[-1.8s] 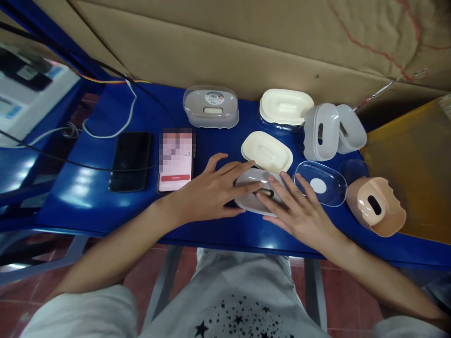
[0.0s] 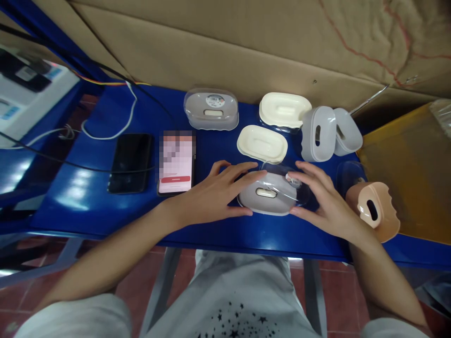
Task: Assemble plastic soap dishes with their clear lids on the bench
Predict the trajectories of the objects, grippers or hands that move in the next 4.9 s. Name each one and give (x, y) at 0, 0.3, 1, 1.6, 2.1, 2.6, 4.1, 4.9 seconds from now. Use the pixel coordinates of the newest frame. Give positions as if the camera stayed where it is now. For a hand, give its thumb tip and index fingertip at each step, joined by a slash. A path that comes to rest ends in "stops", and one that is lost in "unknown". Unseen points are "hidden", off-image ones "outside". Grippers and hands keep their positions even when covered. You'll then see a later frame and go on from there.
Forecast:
grey soap dish with cream base: (266, 193) (266, 194) (269, 193) (267, 190) (265, 189) (231, 172) (229, 142) (229, 142)
clear lid with sticker: (280, 186) (273, 192) (272, 191) (268, 189) (267, 188) (233, 170) (230, 139) (230, 139)
cream soap dish base: (262, 145) (262, 145) (262, 145) (262, 145) (262, 145) (262, 144) (273, 179) (278, 186)
grey slotted soap dish shell: (319, 134) (319, 134) (319, 134) (319, 134) (319, 134) (319, 134) (308, 164) (286, 181)
left hand: (252, 212)/(269, 173) (252, 212)/(268, 166) (255, 209)/(269, 175) (250, 207)/(264, 179) (251, 207)/(260, 181) (219, 184)/(227, 162) (252, 189)/(265, 170) (258, 195)/(270, 153)
right hand: (289, 209)/(287, 176) (285, 214)/(285, 177) (276, 217)/(279, 182) (271, 215)/(268, 185) (270, 217)/(265, 184) (281, 186)/(275, 167) (311, 189)/(324, 162) (291, 202)/(291, 177)

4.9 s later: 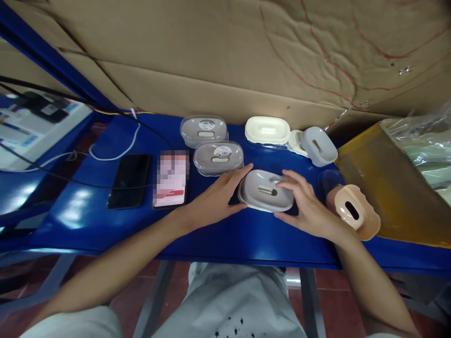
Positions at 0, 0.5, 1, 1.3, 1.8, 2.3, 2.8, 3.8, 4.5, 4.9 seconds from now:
grey slotted soap dish shell: (268, 191) (264, 191) (262, 199) (263, 199) (262, 211) (265, 212) (263, 203) (259, 198) (259, 200) (256, 195)
clear lid with sticker: (330, 184) (330, 184) (330, 184) (330, 184) (334, 186) (332, 231) (264, 202) (261, 199) (261, 200) (258, 196)
peach slotted soap dish shell: (353, 211) (353, 211) (349, 210) (339, 207) (296, 181) stops
left hand: (246, 205)/(253, 167) (247, 205)/(257, 186) (247, 213)/(255, 193) (248, 213)/(256, 194) (245, 228)/(253, 208) (249, 228)/(265, 193) (249, 222)/(262, 180) (244, 220)/(259, 185) (243, 221)/(257, 186) (237, 212)/(254, 183)
right hand: (277, 211)/(274, 187) (275, 212)/(263, 189) (336, 224)/(354, 198) (324, 216)/(321, 205) (315, 198)/(321, 179) (322, 243)/(334, 221) (270, 222)/(259, 201) (266, 222)/(258, 198) (266, 219)/(254, 201) (260, 222)/(251, 196)

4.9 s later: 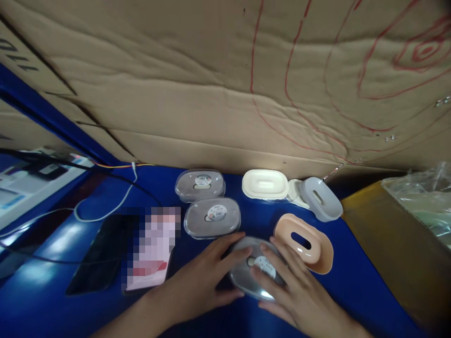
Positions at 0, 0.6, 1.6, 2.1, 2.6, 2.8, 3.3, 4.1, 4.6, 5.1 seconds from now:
grey slotted soap dish shell: (256, 268) (257, 271) (254, 262) (248, 248) (249, 243) stops
clear lid with sticker: (259, 267) (259, 271) (256, 261) (250, 247) (250, 241) (251, 240) stops
peach slotted soap dish shell: (303, 242) (302, 243) (296, 237) (295, 236) (317, 235) (318, 238) (318, 238) (318, 238) (323, 237) (288, 314)
cream soap dish base: (265, 184) (265, 184) (265, 184) (265, 184) (265, 184) (265, 184) (277, 190) (275, 323) (277, 305) (253, 321)
left hand: (233, 291)/(253, 252) (228, 294)/(248, 255) (225, 279)/(244, 249) (228, 263)/(239, 238) (228, 257)/(242, 233) (233, 259)/(245, 236) (248, 235)/(256, 214) outside/(272, 308) (250, 325)/(269, 290) (256, 330)/(269, 283)
right hand: (263, 305)/(250, 271) (303, 268)/(297, 228) (318, 227)/(311, 220) (299, 251)/(298, 224) (319, 253)/(308, 229) (291, 227)/(286, 198) (286, 202)/(278, 187) outside/(268, 311) (320, 254)/(319, 225) outside/(287, 298)

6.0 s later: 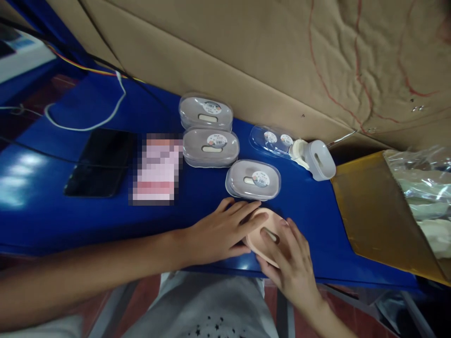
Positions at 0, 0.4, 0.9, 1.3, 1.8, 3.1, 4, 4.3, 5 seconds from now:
peach slotted soap dish shell: (270, 236) (270, 228) (269, 227) (268, 227) (270, 228) (271, 229) (270, 232) (270, 230) (262, 223)
clear lid with sticker: (283, 145) (283, 145) (283, 145) (278, 150) (292, 172) (272, 231) (272, 233) (271, 231) (264, 222)
left hand: (252, 244)/(269, 218) (253, 240)/(270, 214) (249, 242)/(261, 219) (248, 243)/(261, 217) (251, 245)/(264, 213) (252, 244)/(271, 206) (249, 243)/(275, 217) (250, 244)/(274, 216) (247, 241)/(263, 215)
right hand: (265, 255)/(263, 234) (268, 247)/(262, 231) (304, 204)/(300, 180) (278, 166)/(283, 140) (291, 188)/(299, 166) (276, 249)/(278, 226) (275, 254)/(275, 230) (272, 251)/(276, 229) (269, 158)/(270, 129)

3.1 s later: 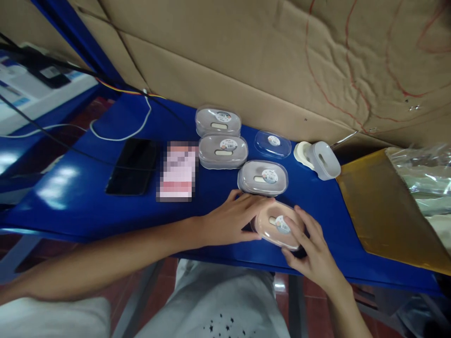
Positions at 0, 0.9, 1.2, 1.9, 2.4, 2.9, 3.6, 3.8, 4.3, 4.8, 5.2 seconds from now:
grey slotted soap dish shell: (263, 178) (263, 178) (263, 178) (263, 178) (263, 178) (265, 174) (267, 165) (270, 148) (268, 145) stops
clear lid with sticker: (264, 177) (264, 177) (264, 177) (264, 177) (264, 177) (267, 172) (269, 162) (271, 145) (269, 142) stops
peach slotted soap dish shell: (279, 224) (278, 227) (278, 225) (272, 219) (270, 215) (270, 210) (274, 198) (277, 178) (274, 173) stops
clear lid with sticker: (280, 225) (280, 227) (279, 226) (273, 218) (272, 214) (271, 209) (275, 197) (279, 175) (275, 171) stops
clear lid with sticker: (273, 144) (273, 144) (273, 144) (273, 143) (284, 151) (287, 150) (301, 155) stops
grey slotted soap dish shell: (324, 161) (324, 161) (324, 161) (324, 161) (324, 161) (323, 161) (331, 185) (335, 188) (329, 187) (335, 189) (326, 192)
cream soap dish base: (304, 154) (304, 154) (304, 154) (304, 154) (304, 154) (308, 173) (313, 202) (323, 216) (268, 223) (264, 211) (266, 213)
left hand: (262, 238)/(278, 202) (259, 238)/(282, 213) (260, 238)/(281, 211) (257, 236)/(271, 210) (256, 231)/(269, 207) (255, 223)/(268, 203) (260, 209)/(273, 190) (264, 194)/(277, 178) (267, 250)/(272, 221) (254, 223)/(266, 204) (250, 224)/(269, 206)
right hand: (285, 244)/(286, 220) (284, 249)/(283, 224) (281, 247)/(284, 223) (275, 159)/(274, 133) (285, 166)/(287, 147) (286, 173)/(288, 155) (317, 215)/(308, 204) (315, 230)/(312, 221) (305, 185)/(306, 169) (294, 168)/(301, 156) (326, 204)/(330, 177)

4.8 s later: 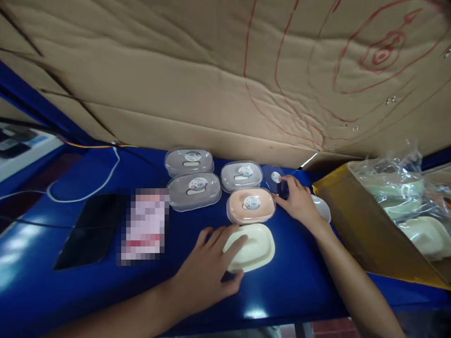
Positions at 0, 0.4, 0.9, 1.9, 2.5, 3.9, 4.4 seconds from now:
clear lid with sticker: (275, 179) (275, 179) (275, 179) (275, 179) (289, 194) (259, 251) (258, 247)
grey slotted soap dish shell: (316, 208) (308, 212) (261, 257) (257, 250) (254, 250) (258, 254) (256, 250)
left hand: (239, 266)/(248, 241) (235, 268)/(251, 243) (245, 273)/(253, 232) (242, 275)/(252, 242) (238, 271)/(249, 232) (247, 281)/(254, 231) (245, 271)/(253, 230)
right hand: (273, 192)/(279, 179) (312, 226)/(310, 196) (272, 285)/(257, 239) (285, 223)/(277, 205) (294, 209)/(296, 193) (279, 270)/(264, 236) (269, 269)/(254, 236)

